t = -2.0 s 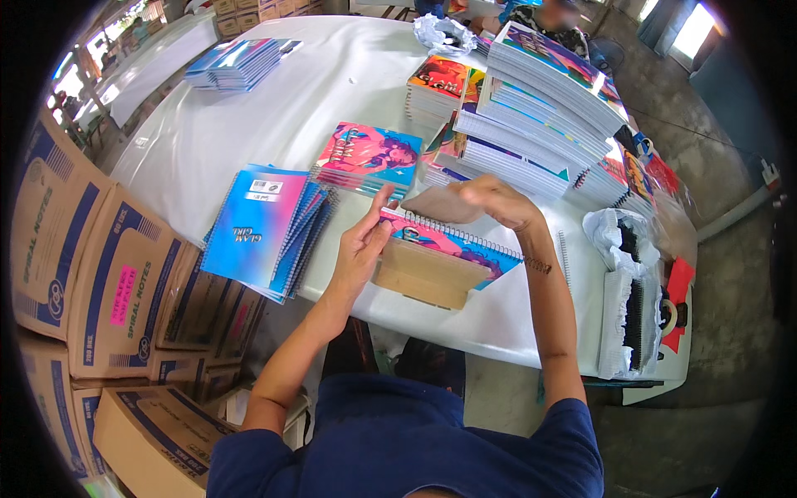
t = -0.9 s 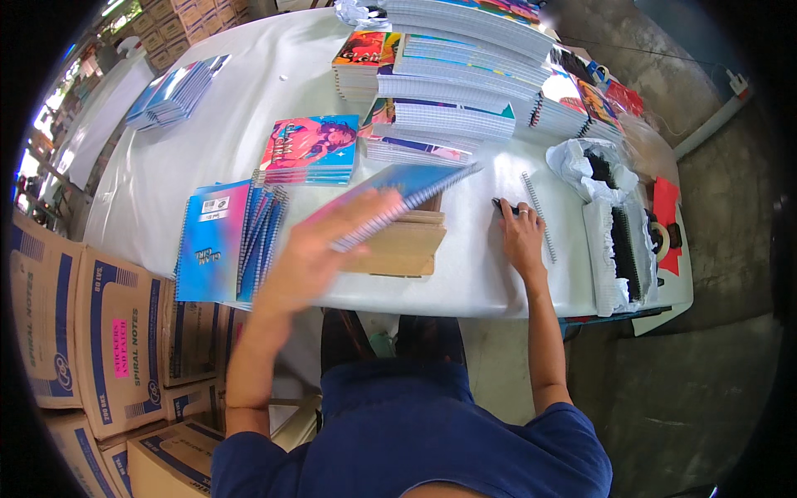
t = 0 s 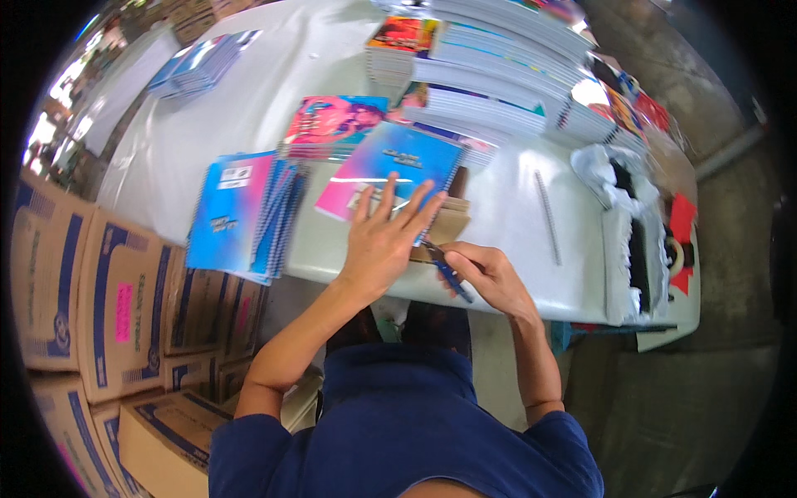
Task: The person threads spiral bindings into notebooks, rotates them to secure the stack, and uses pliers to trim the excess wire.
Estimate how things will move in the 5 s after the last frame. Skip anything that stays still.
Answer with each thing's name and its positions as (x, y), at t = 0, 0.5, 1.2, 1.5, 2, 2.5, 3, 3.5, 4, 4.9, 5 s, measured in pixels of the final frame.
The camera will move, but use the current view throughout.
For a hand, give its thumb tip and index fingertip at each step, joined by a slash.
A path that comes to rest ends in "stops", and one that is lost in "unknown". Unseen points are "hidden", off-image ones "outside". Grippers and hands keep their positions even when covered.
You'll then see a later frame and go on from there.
pink and blue Glam Girl notebook: (391, 178) (228, 168) (242, 202) stops
pink and blue Glam Girl notebook: (336, 121) (336, 121) (345, 126) (340, 126) (339, 124) (408, 112) (409, 202) stops
blue-handled pliers: (446, 269) (503, 204) hidden hidden hidden hidden (536, 199) stops
black spiral coil: (442, 197) (257, 177) (274, 206) stops
black spiral coil: (548, 217) (548, 217) (548, 217) (548, 217) (548, 217) (548, 217) (548, 217) (534, 176) (524, 202) (518, 216) (529, 218)
left hand: (408, 227)/(439, 192) (242, 251)/(241, 190) (371, 164)/(371, 132) (371, 152)/(372, 128) (370, 144)/(371, 125) (343, 93)/(342, 76) (378, 204)/(342, 157) (482, 206)/(488, 142) (473, 209)/(484, 171) (473, 215)/(482, 182) (476, 216)/(489, 177)
right hand: (444, 266)/(436, 264) (509, 205)/(511, 194) (385, 141)/(397, 152) (368, 129)/(389, 144) (362, 115)/(375, 137) (472, 144)/(476, 132) (468, 246)/(460, 218) (531, 188)/(527, 173) (503, 210)/(500, 199) (502, 225)/(502, 212) (495, 220)/(503, 201)

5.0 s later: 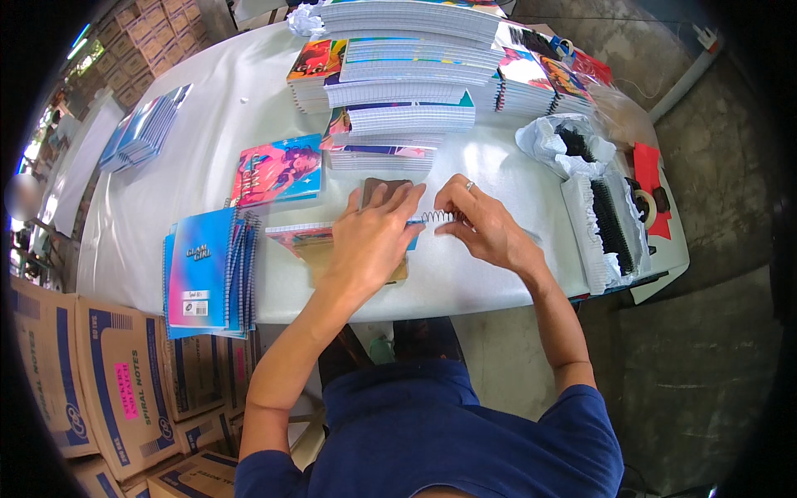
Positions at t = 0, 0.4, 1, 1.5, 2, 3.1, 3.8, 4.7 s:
pink and blue Glam Girl notebook: (345, 235) (344, 236) (350, 236) (354, 234) (348, 234) (347, 229) (354, 225) (355, 223)
flat brown pad: (387, 192) (387, 192) (433, 188) (425, 199) (401, 199) (367, 183) (338, 187) (336, 190)
black spiral coil: (467, 219) (479, 218) (466, 216) (443, 214) (437, 216) (401, 211) (375, 209) (364, 210)
left hand: (419, 228)/(422, 186) (424, 233)/(428, 194) (407, 228)/(386, 152) (401, 231)/(381, 152) (386, 231)/(362, 151) (336, 228)/(294, 156) (308, 221)/(255, 187) (296, 220)/(269, 184)
right hand: (438, 228)/(441, 206) (440, 230)/(441, 222) (446, 188)/(427, 188) (457, 183)/(427, 191) (444, 187)/(408, 194) (406, 150)/(371, 167) (370, 154)/(342, 179) (342, 174)/(347, 196)

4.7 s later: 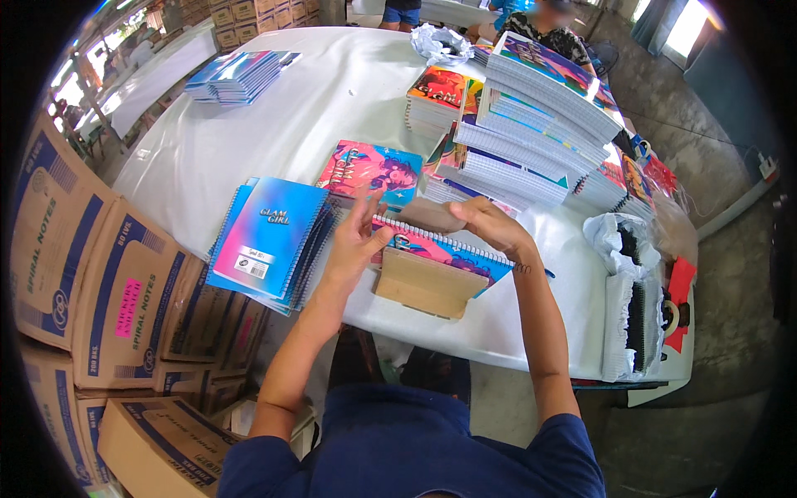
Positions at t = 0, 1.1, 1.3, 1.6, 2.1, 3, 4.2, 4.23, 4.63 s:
pink and blue Glam Girl notebook: (442, 251) (412, 227) (414, 226) (407, 239) (242, 205) (268, 235) stops
pink and blue Glam Girl notebook: (372, 172) (372, 172) (372, 172) (372, 172) (372, 172) (376, 169) (482, 247) (483, 248) (440, 257)
flat brown pad: (432, 215) (468, 239) stops
blue-handled pliers: (547, 273) (468, 313) (466, 314) (462, 298) (517, 256) hidden (539, 264) stops
black spiral coil: (451, 243) (454, 239) (456, 240) (439, 231) (232, 170) (311, 246) hidden hidden (298, 238)
left hand: (395, 228)/(372, 183) (432, 283)/(444, 239) (423, 282)/(447, 239) (395, 255)/(426, 215) (194, 215)/(184, 173) (264, 207)/(268, 176) (431, 230)/(466, 204) (429, 230)/(463, 205) (404, 242)/(408, 197)
right hand: (447, 205)/(438, 225) (461, 325)/(471, 297) (459, 323)/(469, 294) (468, 309)/(459, 290) (514, 244)/(532, 215) (392, 205)/(394, 188) (509, 269)/(512, 260) (510, 270)/(512, 260) (483, 289)/(484, 276)

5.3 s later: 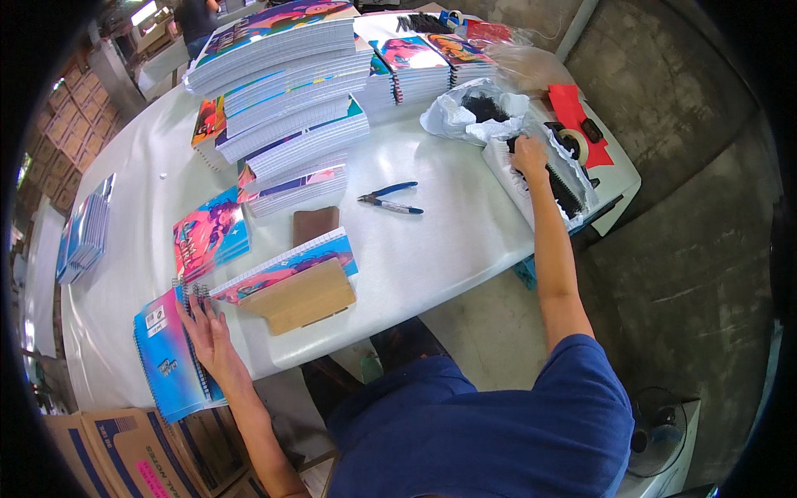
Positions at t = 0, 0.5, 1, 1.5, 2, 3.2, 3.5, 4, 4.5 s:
bundle of black coils in white wrapping: (540, 178) (537, 176) (534, 179) (537, 176) (543, 168) (523, 187) (523, 188) (523, 187) (509, 185)
left hand: (210, 318)/(179, 301) (193, 333)/(165, 316) (193, 342)/(168, 324) (198, 338)/(171, 317) unknown
right hand: (514, 153)/(524, 142) (516, 167)/(542, 155) (521, 172)/(545, 163) (532, 169)/(547, 151) (541, 147)/(544, 134) (515, 196)/(529, 191) (515, 196)/(527, 186) (542, 198)/(543, 189) (520, 208)/(518, 197)

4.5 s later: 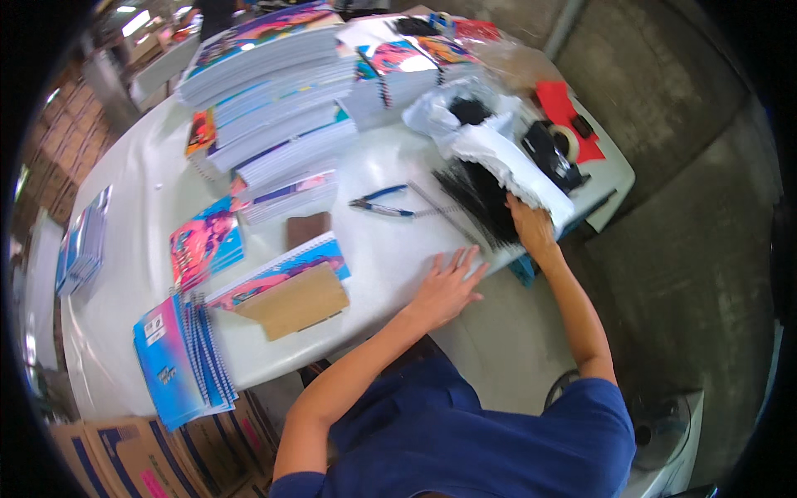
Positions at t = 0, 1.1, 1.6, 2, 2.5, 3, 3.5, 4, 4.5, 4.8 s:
flat brown pad: (308, 230) (308, 230) (308, 230) (308, 230) (308, 230) (308, 230) (308, 230) (308, 230) (306, 229) (339, 203)
black spiral coil: hidden hidden hidden (462, 228) (446, 209) (364, 206) (370, 227) (377, 226) (370, 232) (370, 232)
left hand: (475, 298)/(484, 264) (485, 268)/(487, 236) (451, 253)/(454, 232) (461, 243)/(446, 214) (450, 249)/(444, 216) (331, 249)/(309, 203) (336, 254)/(326, 214) (348, 254)/(340, 210) (356, 257)/(345, 208) (333, 253)/(304, 197)
right hand: (512, 208)/(509, 198) (540, 197)/(536, 188) (499, 249)/(503, 245) (485, 238)/(494, 236) (465, 196)/(463, 183) (378, 211)/(367, 207) (362, 229)/(357, 227) (358, 243)/(355, 228) (319, 241)/(309, 232) (337, 212)/(322, 213)

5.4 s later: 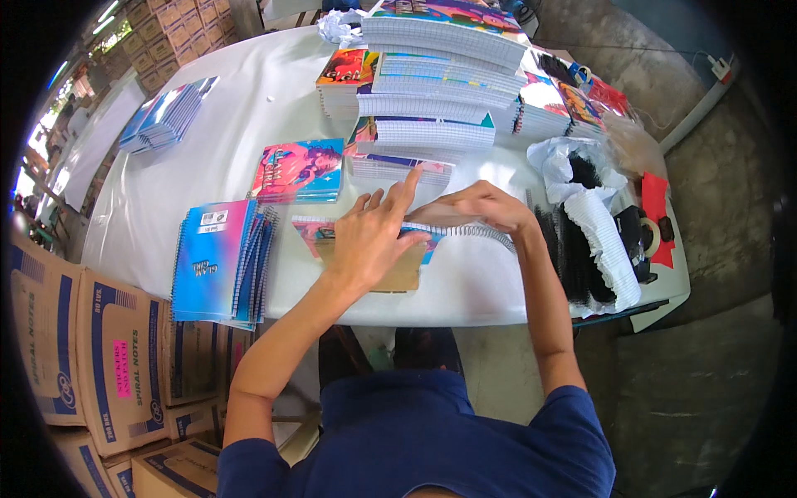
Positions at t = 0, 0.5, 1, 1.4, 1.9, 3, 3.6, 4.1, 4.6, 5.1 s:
pink and blue Glam Girl notebook: (367, 238) (369, 235) (371, 235) (378, 234) (381, 231) (384, 227) (387, 226) (381, 228) (392, 226) (390, 230)
flat brown pad: (440, 215) (429, 215) (423, 212) (412, 196) (379, 206) (351, 196) (336, 189) (336, 222) (349, 206) (365, 186)
black spiral coil: (467, 230) (461, 232) (455, 231) (436, 221) (417, 222) (376, 220) stops
left hand: (424, 238)/(419, 166) (413, 239)/(408, 166) (400, 237)/(394, 163) (387, 234)/(373, 158) (354, 231)/(323, 160) (329, 225)/(281, 181) (318, 220)/(306, 190) (315, 212)/(324, 193) (318, 221)/(296, 187) (323, 223)/(312, 183)
right hand: (463, 207)/(441, 205) (454, 201)/(430, 202) (450, 197)/(428, 205) (449, 179)/(414, 184) (405, 191)/(388, 199) (378, 164)/(358, 179) (354, 189)/(342, 177) (376, 251)/(344, 217) (359, 198)/(356, 196) (373, 191)/(370, 186)

